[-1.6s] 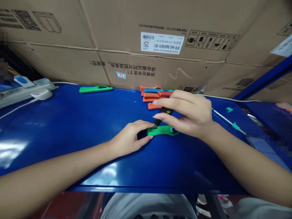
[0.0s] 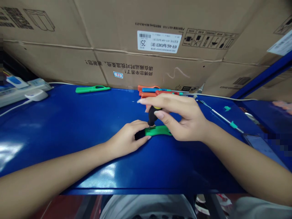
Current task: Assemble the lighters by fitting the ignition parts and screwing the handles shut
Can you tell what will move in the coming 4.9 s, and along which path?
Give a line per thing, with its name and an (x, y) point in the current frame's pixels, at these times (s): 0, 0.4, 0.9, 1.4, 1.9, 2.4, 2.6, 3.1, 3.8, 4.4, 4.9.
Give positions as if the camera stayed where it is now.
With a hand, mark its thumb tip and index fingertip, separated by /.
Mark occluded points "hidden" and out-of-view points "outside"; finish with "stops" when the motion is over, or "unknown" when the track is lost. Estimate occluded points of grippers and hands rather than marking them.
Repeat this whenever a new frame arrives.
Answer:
black and yellow screwdriver: (153, 116) (151, 114) (155, 116) (151, 111) (159, 114) (160, 112) (156, 114) (157, 117) (208, 82) (216, 119) (220, 117)
assembled green lighter: (165, 131) (164, 131) (164, 131) (165, 131) (166, 130) (166, 131) (166, 130) (164, 132) (171, 131) (171, 132) (167, 102)
left hand: (151, 136)/(155, 130) (151, 136)/(155, 131) (151, 136)/(155, 131) (150, 136)/(156, 129) (151, 136)/(155, 129) (151, 136)/(155, 128) (150, 136)/(155, 128) (150, 136)/(153, 131) (149, 136)/(156, 126) (152, 134)/(160, 126) (152, 105)/(156, 100)
right hand: (158, 113)/(144, 105) (153, 116)/(143, 103) (153, 118)/(143, 104) (156, 111)/(140, 103) (152, 115)/(146, 104) (153, 114)/(147, 108) (159, 108)/(139, 105) (153, 117)/(139, 111) (194, 84)/(206, 77) (217, 122)/(214, 114) (216, 115)/(218, 109)

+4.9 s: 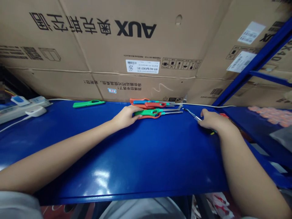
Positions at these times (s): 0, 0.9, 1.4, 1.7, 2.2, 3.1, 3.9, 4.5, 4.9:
green handle cover half: (88, 103) (96, 103) (97, 115) (125, 141) (146, 135) (155, 124) (151, 128) (143, 127) (143, 127)
green handle base half: (88, 105) (96, 105) (97, 117) (126, 144) (146, 138) (148, 136) (150, 140) (149, 140) (147, 139)
metal ignition tube with wires: (196, 116) (196, 116) (196, 116) (196, 116) (196, 116) (196, 116) (196, 116) (204, 121) (200, 106)
left hand: (141, 115)/(145, 112) (102, 104)/(98, 104) (96, 118)/(100, 117) (124, 146)/(130, 137) (140, 142)/(144, 128) (140, 142)/(142, 125) (142, 143)/(150, 135) (140, 138)/(143, 137) (134, 137)/(142, 135)
right hand: (199, 121)/(200, 117) (165, 131)/(162, 126) (165, 132)/(162, 126) (161, 135)/(160, 126) (158, 142)/(159, 140) (169, 119)/(169, 124) (161, 122)/(164, 121) (208, 124)/(207, 123) (201, 110)/(200, 106)

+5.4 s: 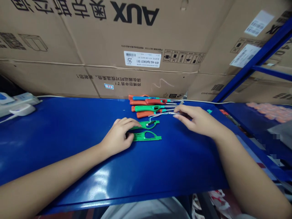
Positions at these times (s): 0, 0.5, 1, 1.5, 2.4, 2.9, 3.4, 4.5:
metal ignition tube with wires: (175, 113) (167, 123) (166, 133) (164, 132) (163, 137) (163, 136) (159, 138) (162, 137)
left hand: (131, 132)/(141, 128) (143, 135)/(139, 128) (141, 134)/(143, 133) (140, 131)/(143, 131) (141, 137)/(145, 134) (141, 136)/(145, 134) (143, 138)/(147, 135) (143, 137)/(144, 135)
right hand: (176, 116)/(175, 116) (167, 127)/(166, 127) (166, 136)/(167, 137) (166, 134)/(166, 136) (167, 137)/(164, 140) (167, 135)/(168, 140) (160, 136)/(164, 139) (150, 141)/(150, 139)

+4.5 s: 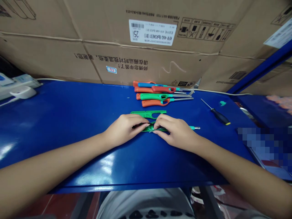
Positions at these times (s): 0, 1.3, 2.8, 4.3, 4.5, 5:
green handle base half: (149, 128) (149, 127) (150, 132) (151, 134) stops
metal ignition tube with wires: (172, 129) (166, 127) (166, 130) (175, 133) stops
left hand: (148, 127)/(149, 125) (147, 124)/(148, 124) (150, 130)/(152, 129) (150, 138)/(154, 132) (150, 138)/(154, 132) (150, 138)/(151, 133)
right hand: (155, 131)/(155, 130) (164, 128)/(161, 130) (164, 132)/(165, 134) (161, 130)/(161, 133) (160, 131)/(161, 133) (158, 130)/(160, 132)

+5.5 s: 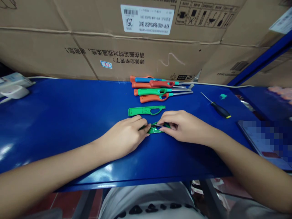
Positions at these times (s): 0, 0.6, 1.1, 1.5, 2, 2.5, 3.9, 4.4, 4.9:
green handle base half: (152, 130) (148, 127) (147, 127) (147, 126) (149, 126) (148, 126) (148, 127) (147, 128) (146, 127)
metal ignition tube with wires: (166, 127) (165, 128) (161, 129) (162, 127) (177, 124) (178, 126) (175, 125) (162, 130) (160, 131)
small teal trigger piece: (223, 96) (223, 96) (223, 96) (223, 96) hidden hidden (165, 114) (157, 125) (155, 126)
left hand: (148, 134)/(149, 131) (147, 132)/(152, 125) (149, 129)/(152, 125) (149, 127)/(153, 123) (149, 128)/(154, 122) (149, 128)/(154, 121) (149, 127)/(152, 122) (148, 127)/(153, 123) (148, 127)/(152, 121)
right hand: (162, 129)/(157, 128) (166, 126)/(164, 130) (161, 127)/(164, 130) (161, 126)/(163, 127) (211, 94)/(216, 91) (214, 99)/(213, 98) (170, 118)/(171, 118) (162, 126)/(164, 128) (160, 128)/(162, 130)

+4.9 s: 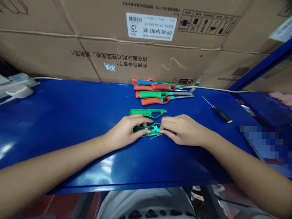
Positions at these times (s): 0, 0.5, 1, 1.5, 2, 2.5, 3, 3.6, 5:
metal ignition tube with wires: (162, 134) (160, 133) (160, 132) (160, 132) (163, 129) (166, 128) (166, 130) (171, 129) (180, 131)
left hand: (150, 130)/(153, 124) (149, 131)/(151, 128) (149, 131)/(151, 128) (149, 131)/(153, 124) (151, 132)/(153, 126) (151, 132)/(152, 127) (150, 131)/(150, 127) (149, 132)/(153, 121) (138, 136)/(154, 125)
right hand: (162, 132)/(163, 133) (161, 132)/(164, 134) (162, 131)/(163, 133) (162, 131)/(160, 132) (158, 133)/(159, 129) (158, 132)/(155, 125) (157, 133)/(154, 124) (167, 118)/(163, 116) (188, 95)/(188, 90)

